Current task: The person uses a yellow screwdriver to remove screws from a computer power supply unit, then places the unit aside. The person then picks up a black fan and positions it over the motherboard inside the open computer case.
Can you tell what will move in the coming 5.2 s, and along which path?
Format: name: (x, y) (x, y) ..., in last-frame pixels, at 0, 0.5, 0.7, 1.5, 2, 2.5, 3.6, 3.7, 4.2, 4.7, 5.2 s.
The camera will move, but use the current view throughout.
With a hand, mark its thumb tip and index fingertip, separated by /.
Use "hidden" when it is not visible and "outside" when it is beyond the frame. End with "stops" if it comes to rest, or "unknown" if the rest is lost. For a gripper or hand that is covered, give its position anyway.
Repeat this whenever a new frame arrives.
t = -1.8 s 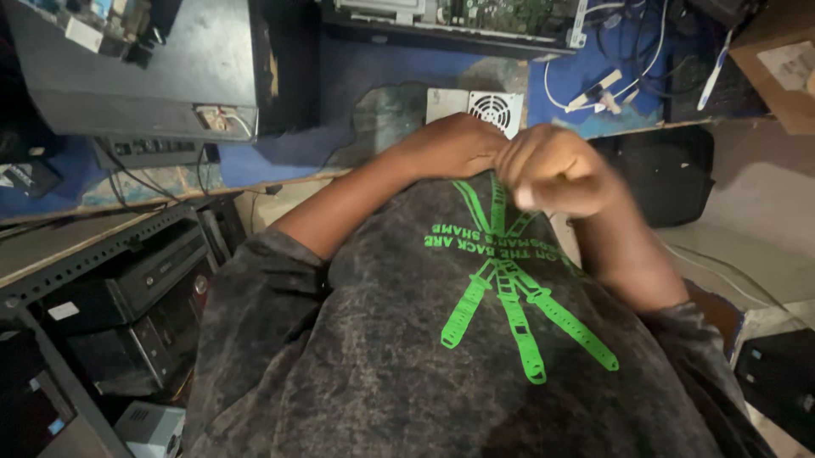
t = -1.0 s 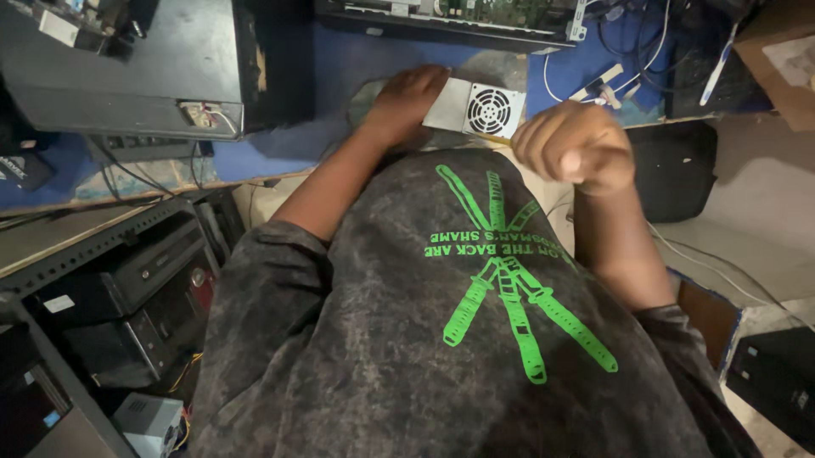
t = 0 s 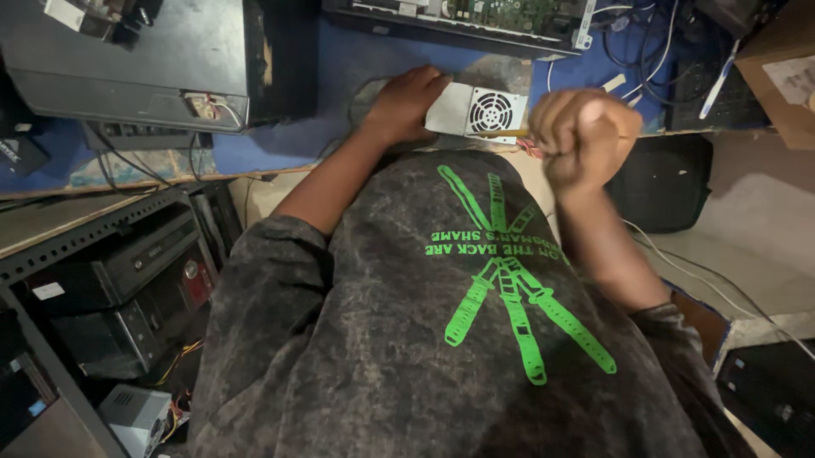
yellow screwdriver: (520, 132) (535, 131) (520, 137) (512, 148) (507, 139) (531, 136) (579, 147) (563, 135) (507, 139) (516, 157) (501, 153)
right hand: (596, 110)/(569, 152) (643, 100)/(590, 126) (600, 122)/(569, 155) (581, 172)/(588, 177) (579, 135)/(556, 154) (647, 117)/(588, 145) (626, 109)/(574, 146) (662, 119)/(588, 145) (563, 126)/(553, 150) (604, 196)/(590, 210) (558, 197)/(564, 205)

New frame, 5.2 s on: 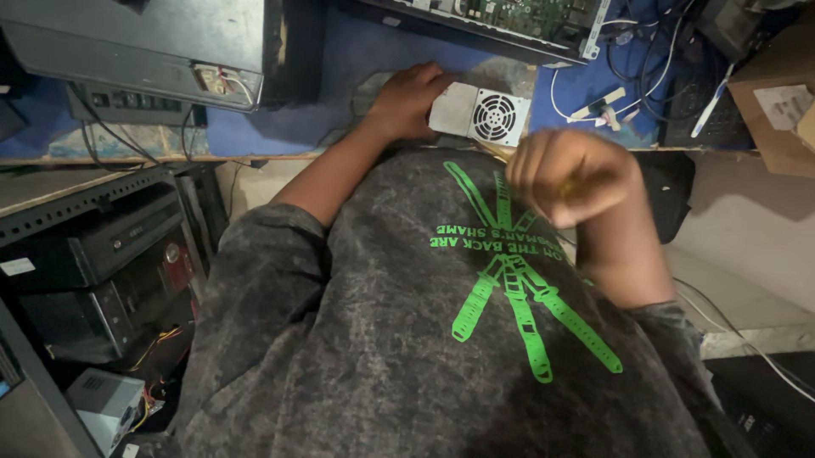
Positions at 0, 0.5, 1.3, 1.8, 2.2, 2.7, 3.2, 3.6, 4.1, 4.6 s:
yellow screwdriver: (507, 155) (510, 142) (553, 156) (548, 152) (550, 149) (553, 141) (563, 155) (560, 156) (613, 147) (582, 154)
left hand: (438, 131)/(460, 75) (446, 127)/(463, 72) (448, 124)/(462, 75) (454, 127)/(470, 69) (449, 131)/(474, 69) (455, 126)/(475, 68) (455, 131)/(474, 69) (455, 133)/(476, 69) (464, 157)/(471, 109) (165, 19)/(158, 23)
right hand: (561, 202)/(564, 211) (573, 152)/(559, 174) (601, 196)/(595, 171) (597, 179)/(616, 181) (597, 168)/(610, 162) (617, 165)/(608, 144) (593, 174)/(618, 166) (596, 180)/(626, 190) (651, 174)/(678, 187) (622, 178)/(628, 187)

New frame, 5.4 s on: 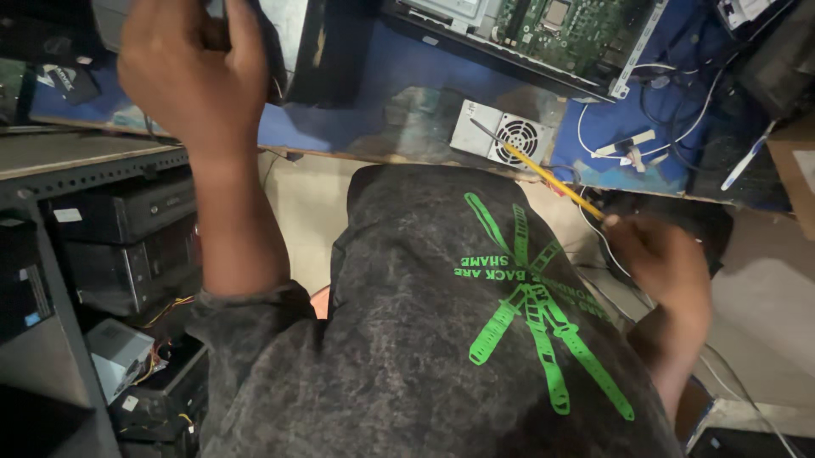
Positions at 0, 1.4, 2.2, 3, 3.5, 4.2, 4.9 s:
yellow screwdriver: (563, 190) (583, 221) (571, 224) (561, 228) (574, 228) (565, 258) (567, 252)
left hand: outside/(220, 20) (472, 136)/(481, 129) (475, 143)/(482, 135) (464, 144)/(475, 135) (476, 129)/(477, 113) (504, 157)/(507, 151) (507, 157)/(511, 151)
right hand: (610, 224)/(621, 245) (625, 263)/(617, 261) (615, 265)/(605, 265) (613, 254)/(597, 254) (617, 271)/(617, 259) (574, 327)/(577, 313) (576, 318)/(578, 304)

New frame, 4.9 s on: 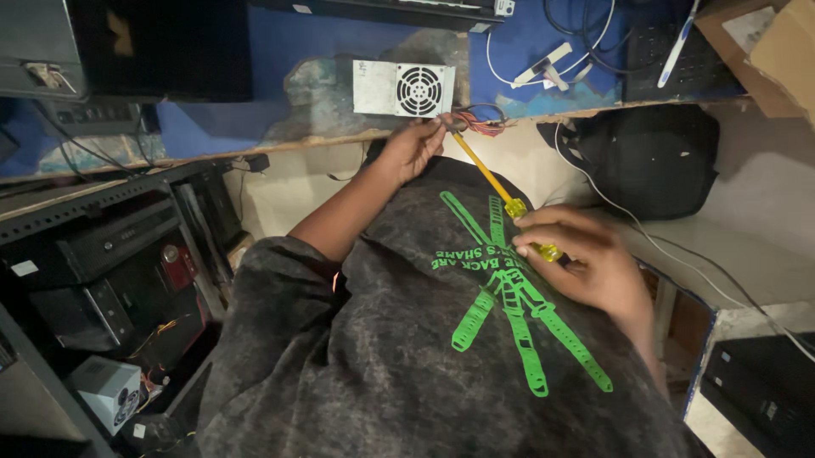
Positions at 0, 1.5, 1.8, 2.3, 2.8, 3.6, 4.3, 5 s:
yellow screwdriver: (499, 190) (473, 114) (482, 117) (494, 144) (497, 121) (480, 127) (466, 132) (494, 131)
left hand: (444, 112)/(448, 104) (453, 127)/(465, 118) (460, 139)/(477, 114) (413, 130)/(423, 68) (407, 124)/(418, 65) (434, 123)/(441, 106) (454, 137)/(472, 127) (431, 140)/(442, 105)
right hand: (524, 255)/(520, 240) (468, 148)/(462, 118) (461, 130)/(495, 111) (479, 150)/(514, 142) (559, 124)/(550, 142) (415, 102)/(426, 116) (510, 112)/(487, 141) (456, 164)/(510, 152)

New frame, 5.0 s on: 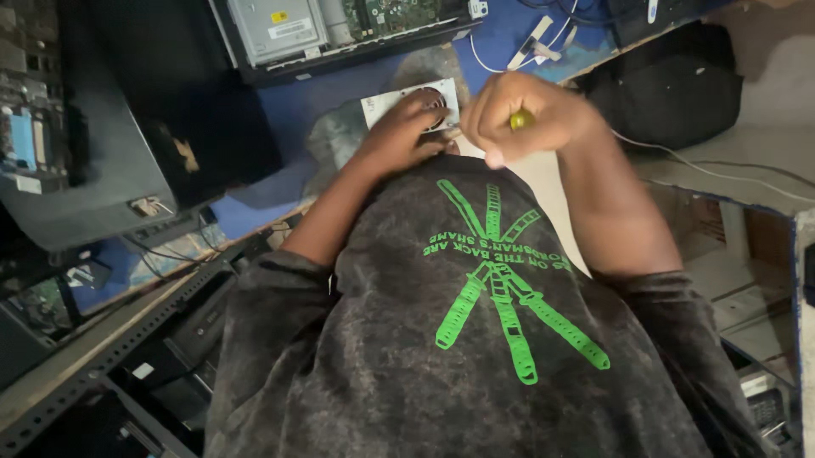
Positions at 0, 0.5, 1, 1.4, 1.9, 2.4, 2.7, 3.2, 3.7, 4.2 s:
yellow screwdriver: (512, 122) (462, 120) (479, 123) (486, 125) (505, 148) (504, 131) (484, 120) (503, 130) (514, 130) (492, 116)
left hand: (447, 147)/(447, 112) (476, 134)/(475, 117) (482, 138)/(488, 122) (464, 130)/(489, 120) (478, 149)/(487, 136) (479, 141)/(489, 125) (477, 131)/(487, 119) (487, 137)/(497, 123) (489, 140)/(496, 122) (485, 132)/(487, 119)
right hand: (487, 164)/(532, 135) (493, 115)/(490, 124) (525, 93)/(515, 136) (491, 143)/(497, 112) (473, 124)/(521, 135) (473, 113)/(515, 109) (466, 128)/(503, 108) (476, 120)/(529, 119) (496, 115)/(533, 112) (492, 120)/(510, 109)

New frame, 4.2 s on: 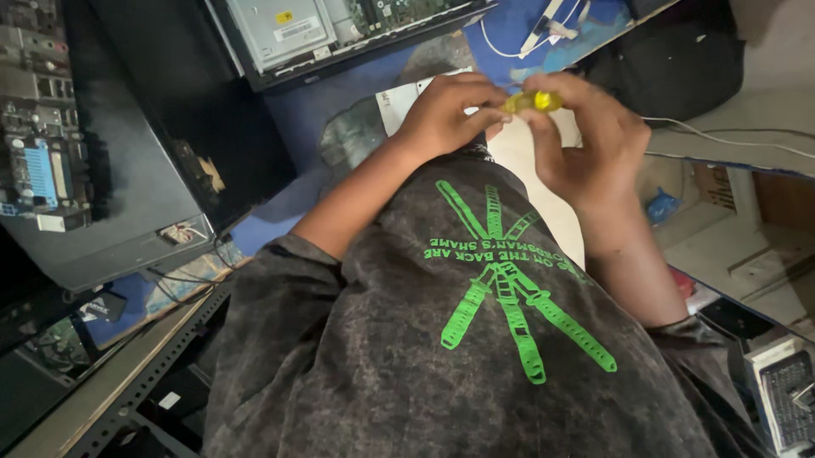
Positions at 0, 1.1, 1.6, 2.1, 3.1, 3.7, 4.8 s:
yellow screwdriver: (525, 102) (480, 113) (503, 109) (505, 117) (522, 96) (380, 87) (363, 123)
silver power supply unit: (415, 97) (435, 102) (433, 102) (435, 101) (426, 101) (426, 101) (423, 108)
left hand: (505, 120)/(506, 106) (416, 133)/(415, 72) (419, 137)/(416, 74) (422, 133)/(416, 67) (472, 129)/(480, 114) (400, 141)/(399, 133) (381, 165)/(383, 164)
right hand: (524, 105)/(545, 92) (523, 97)/(522, 121) (594, 74)/(573, 131) (603, 108)/(567, 144) (647, 28)/(625, 57) outside (456, 145)/(420, 77)

